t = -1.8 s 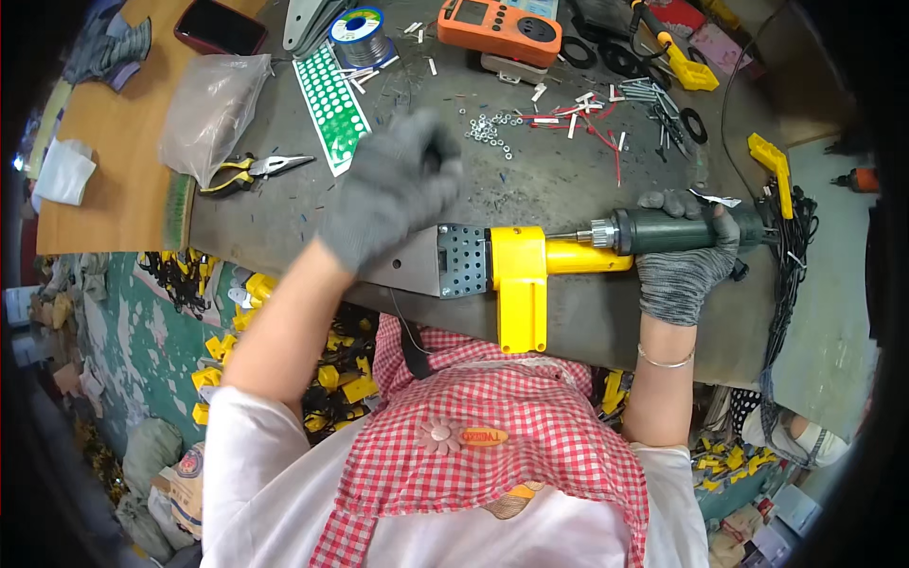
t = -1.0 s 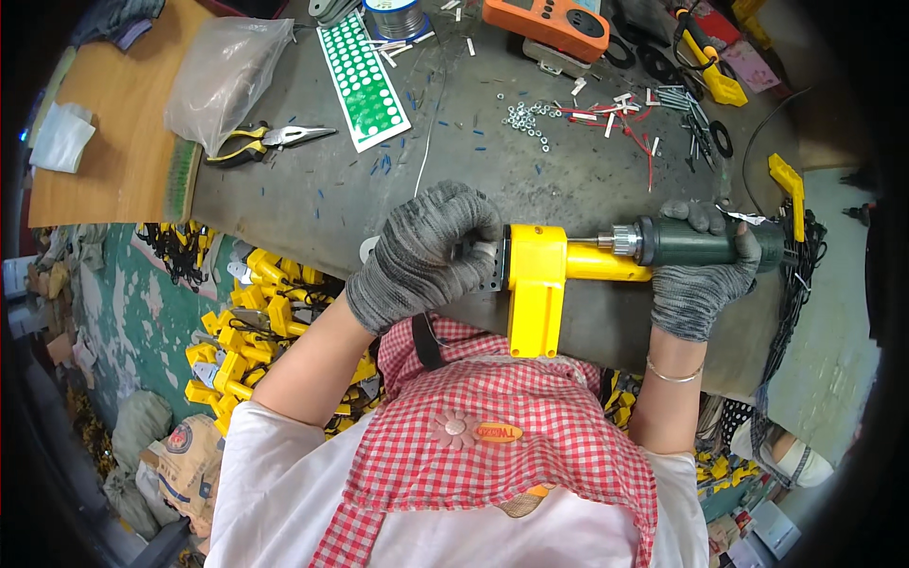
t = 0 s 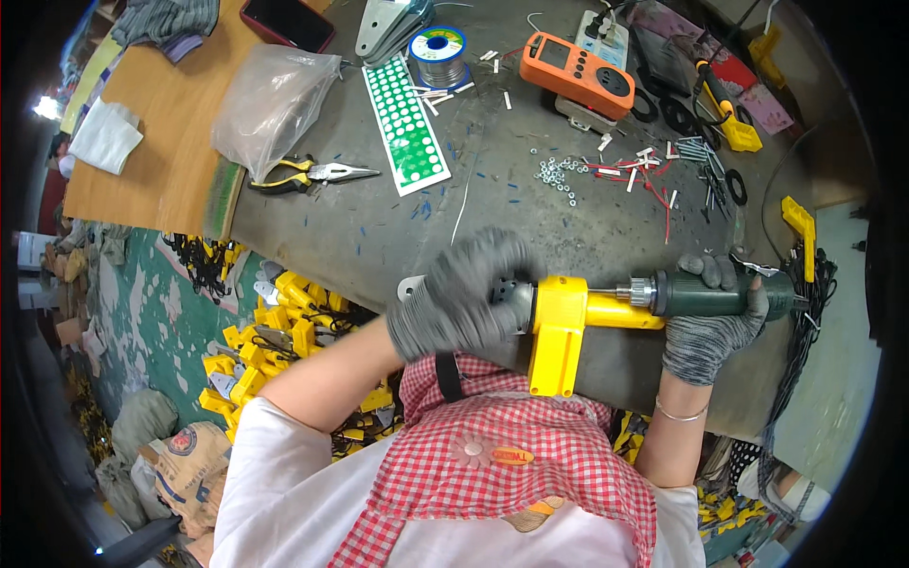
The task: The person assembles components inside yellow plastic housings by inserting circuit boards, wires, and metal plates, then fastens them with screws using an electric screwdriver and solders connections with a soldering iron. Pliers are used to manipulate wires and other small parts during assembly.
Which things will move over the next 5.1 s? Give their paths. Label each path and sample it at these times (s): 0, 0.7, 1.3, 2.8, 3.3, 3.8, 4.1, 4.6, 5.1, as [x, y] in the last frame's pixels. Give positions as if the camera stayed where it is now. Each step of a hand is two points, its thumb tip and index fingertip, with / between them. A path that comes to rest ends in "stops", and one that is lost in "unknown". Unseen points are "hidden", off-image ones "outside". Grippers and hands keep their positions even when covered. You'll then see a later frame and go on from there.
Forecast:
assembled yellow pipe welder with cord: [558, 310] [541, 304] [541, 304] [544, 303] [546, 303] [547, 300] [549, 303] [540, 299] [503, 292]
dark green electric screwdriver: [703, 294] [688, 340] [689, 343] [691, 340] [692, 341] [690, 339] [690, 341] [691, 342] [760, 353]
left hand: [527, 297]/[527, 280] [484, 291]/[483, 277] [493, 326]/[496, 314] [492, 326]/[503, 310] [501, 323]/[510, 307] [496, 324]/[504, 308] [495, 327]/[503, 313] [499, 324]/[504, 314] [477, 331]/[487, 305]
right hand: [760, 281]/[741, 256] [747, 337]/[736, 304] [741, 343]/[733, 310] [745, 341]/[734, 300] [746, 342]/[734, 304] [746, 340]/[734, 304] [745, 343]/[734, 307] [743, 343]/[731, 313] [780, 336]/[761, 330]

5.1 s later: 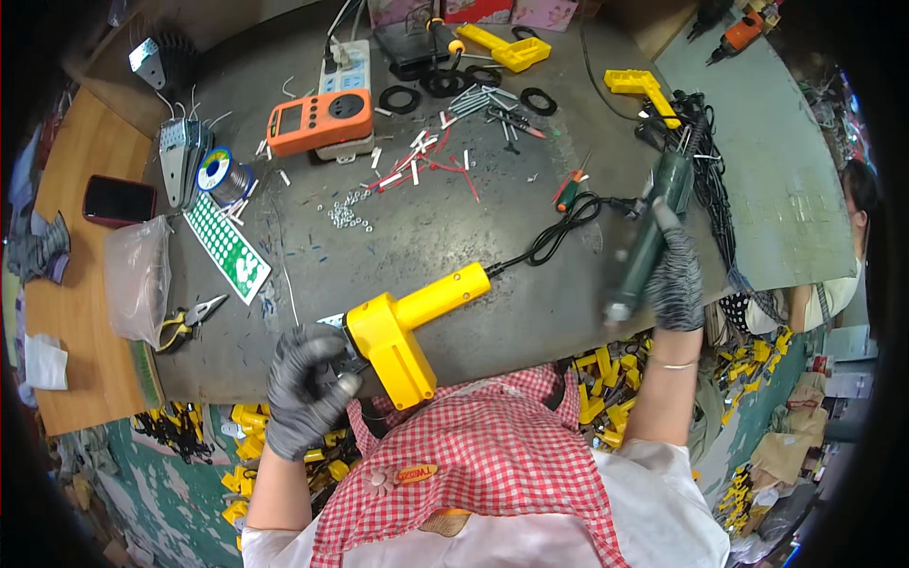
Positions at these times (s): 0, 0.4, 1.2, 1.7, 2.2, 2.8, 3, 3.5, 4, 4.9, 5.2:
assembled yellow pipe welder with cord: [379, 329] [380, 328] [289, 327] [281, 330] [281, 330] [281, 330] [281, 330] [281, 330] [280, 334] hidden hidden
dark green electric screwdriver: [655, 230] hidden hidden hidden hidden hidden hidden hidden [667, 212] stops
green and white sticker sheet: [226, 247] [226, 247] [226, 247] [220, 228] [185, 257] [184, 259] [185, 258] [186, 284] [188, 260] stops
black ring gasket: [538, 101] [538, 101] [538, 101] [538, 101] [538, 101] [538, 101] [538, 101] [538, 101] [538, 101] [538, 101] [558, 114]
left hand: [352, 377]/[338, 355] [374, 423]/[402, 402] [248, 262]/[214, 231] [241, 275]/[234, 247] [174, 289]/[184, 279] [215, 292]/[217, 277] [219, 292]/[218, 277] [191, 332]/[197, 327] [304, 309]/[249, 248] [256, 510]/[252, 504] [220, 335]/[223, 296]
right hand: [663, 203]/[645, 208] [620, 204]/[623, 180] [363, 73]/[362, 73] [371, 83]/[376, 67] [227, 263]/[216, 250] [221, 286]/[215, 272] [217, 281]/[212, 271] [243, 252]/[214, 235] [324, 98]/[303, 81] [543, 108]/[546, 100] [557, 115]/[562, 106]

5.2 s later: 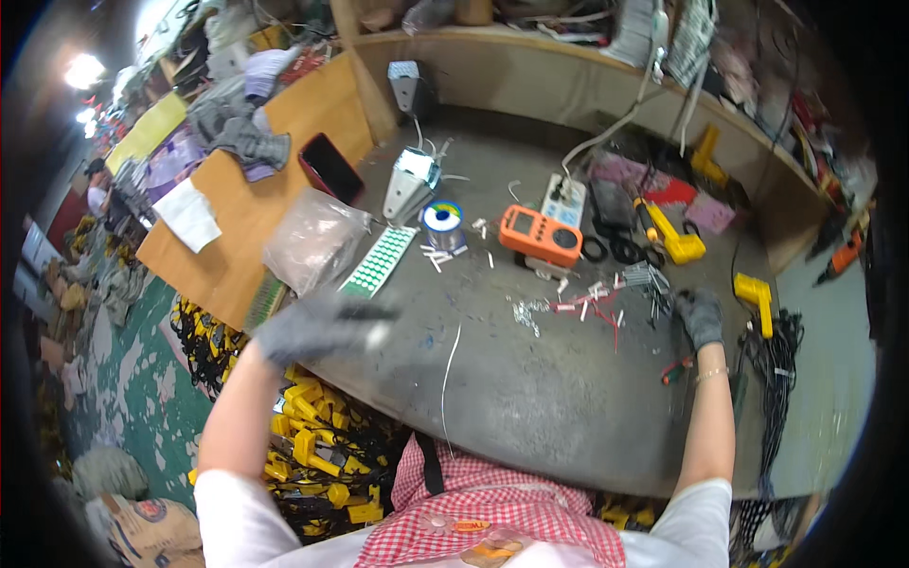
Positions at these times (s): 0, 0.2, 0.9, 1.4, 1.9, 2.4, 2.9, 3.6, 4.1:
grey metal heating plate with wires: [409, 180] [406, 164] [520, 398] [531, 401] [535, 402] [512, 411] [526, 422] stops
yellow plastic housing half: [679, 244] [679, 244] [679, 244] [679, 244] [679, 244] [674, 314] [579, 342] [572, 337] [581, 344]
black ring gasket: [682, 301] [664, 316] [633, 380] [610, 391] [592, 405] [575, 419] [556, 432] stops
long silver screws: hidden hidden hidden hidden hidden hidden hidden [639, 318] [632, 341]
left hand: [387, 339]/[392, 313] [432, 170]/[396, 134] [590, 412]/[590, 394] [592, 419]/[595, 396] [599, 425]/[590, 396] [560, 450]/[573, 413] [572, 376]/[565, 339] [565, 369]/[557, 335] [571, 373]/[568, 341]
right hand: [681, 301]/[687, 294] [668, 319]/[673, 314] [629, 389]/[636, 371] [609, 407]/[629, 352] [651, 273]/[659, 254] [679, 329]/[687, 321] [642, 322]/[647, 322] [639, 323]/[636, 321] [635, 345]/[627, 341]

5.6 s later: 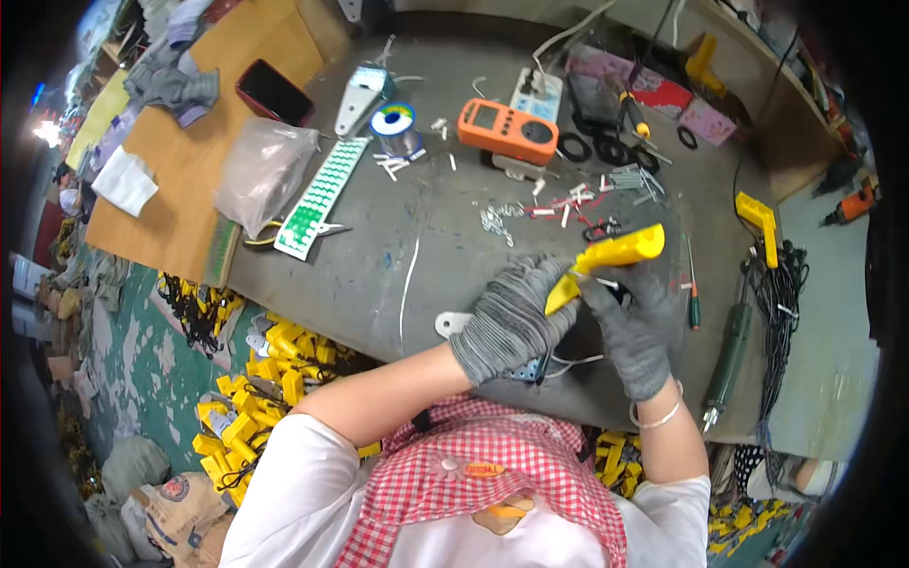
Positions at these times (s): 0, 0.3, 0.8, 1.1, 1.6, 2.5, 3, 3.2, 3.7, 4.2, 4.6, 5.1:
dark green electric screwdriver: [729, 358] [729, 358] [729, 358] [729, 358] [729, 358] [729, 358] [729, 358] [736, 347] [684, 327] [678, 331] stops
grey metal heating plate with wires: [504, 352] [504, 352] [504, 352] [504, 352] [498, 342] [494, 344] [483, 335] [486, 332] [479, 332] stops
yellow plastic housing half: [594, 261] [583, 254] [582, 248] [585, 247] [624, 309] [566, 355] [559, 335] [563, 335] [553, 331] stops
black ring gasket: [539, 360] [539, 360] [539, 360] [539, 360] [538, 359] [535, 358] hidden hidden hidden hidden [522, 339] [525, 343]
long silver screws: [602, 283] [607, 274] [595, 258] hidden hidden hidden hidden hidden hidden hidden hidden hidden
left hand: [575, 301]/[564, 267] [565, 296]/[559, 262] [568, 292]/[562, 256] [570, 297]/[558, 262] [508, 368]/[552, 305] [538, 396]/[573, 301] [538, 370]/[564, 289] [538, 371]/[563, 288] [532, 367]/[555, 290] [541, 367]/[557, 282] [511, 248]/[500, 236] [513, 324]/[513, 308]
right hand: [587, 284]/[598, 270] [588, 283]/[598, 259] [594, 275]/[605, 256] [603, 301]/[590, 256] [630, 342]/[638, 310] [596, 380]/[599, 345] [672, 336]/[692, 313] [724, 348]/[742, 342] [716, 313]/[709, 299] [712, 322]/[701, 297] [708, 315]/[697, 310] [711, 314]/[701, 295]

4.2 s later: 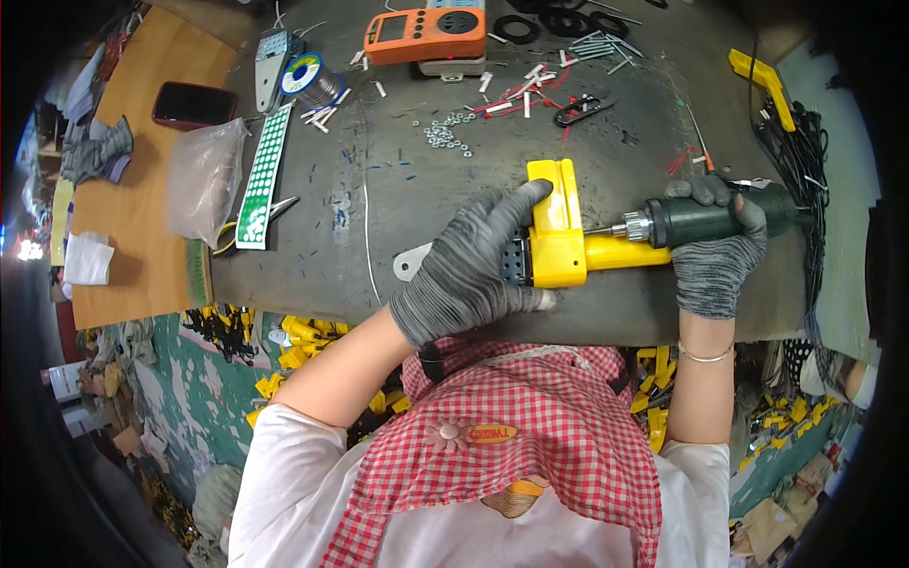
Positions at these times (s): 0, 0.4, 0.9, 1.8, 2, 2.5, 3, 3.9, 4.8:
dark green electric screwdriver: [706, 219] [700, 213] [701, 213] [706, 216] [711, 214] [719, 254] [706, 263] [714, 275] [729, 271]
grey metal heating plate with wires: [472, 264] [465, 264] [468, 268] [467, 266] [466, 266] [458, 268] [447, 262] [448, 255] [457, 235]
yellow plastic housing half: [561, 246] [555, 246] [556, 246] [553, 248] [554, 248] [543, 247] [533, 250] [536, 250] [531, 243]
left hand: [546, 291]/[538, 184] [478, 158]/[464, 148] [498, 248]/[491, 229] [502, 262]/[505, 242] [504, 265]/[515, 246] [420, 129]/[411, 116] [479, 287]/[487, 276] [486, 295]/[488, 286] [479, 282]/[465, 278]
right hand: [745, 204]/[725, 173] [740, 196]/[723, 190] [743, 195]/[724, 170] [748, 198]/[731, 166] [753, 201]/[735, 160] [767, 253]/[754, 202] [754, 259]/[739, 209] [748, 265]/[727, 228] [743, 273]/[732, 233]

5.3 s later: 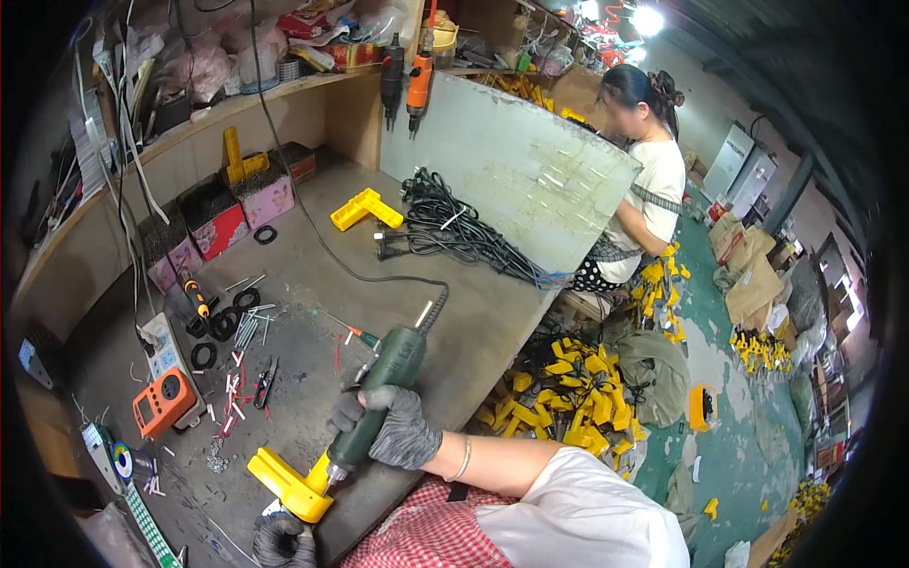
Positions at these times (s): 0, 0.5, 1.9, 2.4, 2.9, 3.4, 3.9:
dark green electric screwdriver: [375, 398] [379, 289] stops
grey metal heating plate with wires: [277, 514] [273, 515] [264, 548] stops
yellow plastic housing half: [301, 490] [299, 489] [316, 524] stops
black power cord with blue wire ends: hidden [408, 239] [337, 399] [336, 393] [343, 401] stops
left hand: [308, 533]/[294, 524] [305, 531]/[280, 524] [324, 538]/[290, 506] [176, 445]/[168, 449] [281, 482]/[270, 471] [284, 493]/[271, 476] [300, 501]/[290, 483]
right hand: [364, 396]/[345, 388] [413, 257]/[410, 250] [279, 472]/[288, 472] [281, 455]/[288, 464] [280, 462]/[286, 463] [287, 467]/[287, 463] [299, 493]/[292, 484]

